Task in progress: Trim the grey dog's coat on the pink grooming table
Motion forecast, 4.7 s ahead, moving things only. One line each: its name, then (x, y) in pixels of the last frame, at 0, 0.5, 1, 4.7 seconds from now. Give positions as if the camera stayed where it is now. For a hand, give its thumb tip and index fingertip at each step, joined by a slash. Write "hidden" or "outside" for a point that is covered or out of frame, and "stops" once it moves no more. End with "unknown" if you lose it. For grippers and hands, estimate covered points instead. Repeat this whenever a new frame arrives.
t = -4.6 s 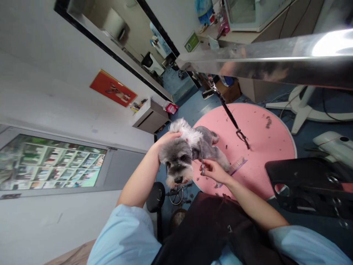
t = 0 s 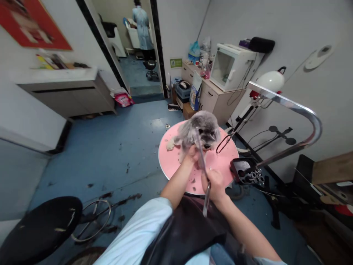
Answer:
steel grooming scissors: (207, 196) (193, 195) (209, 183) (206, 149)
purple metal comb: (200, 150) (183, 156) (213, 143) (213, 173)
grey dog: hidden hidden (195, 126) (182, 142)
right hand: (199, 178)/(194, 175) (200, 172)/(193, 170) (208, 165)/(203, 160) (204, 165)/(201, 157)

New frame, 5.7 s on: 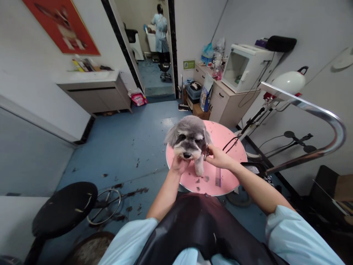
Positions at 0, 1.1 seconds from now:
steel grooming scissors: (206, 146) (213, 129)
right hand: (204, 159)/(203, 154) (223, 146)/(224, 142)

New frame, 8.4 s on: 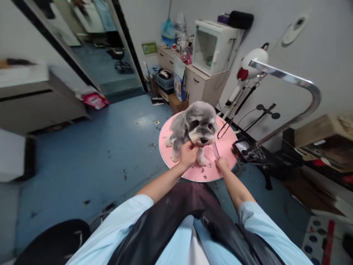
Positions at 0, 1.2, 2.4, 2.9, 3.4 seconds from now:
steel grooming scissors: hidden (214, 145) (198, 140) (214, 150) (206, 122)
purple metal comb: (216, 151) (214, 137) (215, 153) stops
grey dog: (193, 129) hidden (191, 127) (188, 131) (186, 131)
right hand: (216, 160)/(219, 159) (212, 150)/(209, 151) (203, 150)/(196, 143) (208, 155)/(207, 150) (225, 125)/(217, 123)

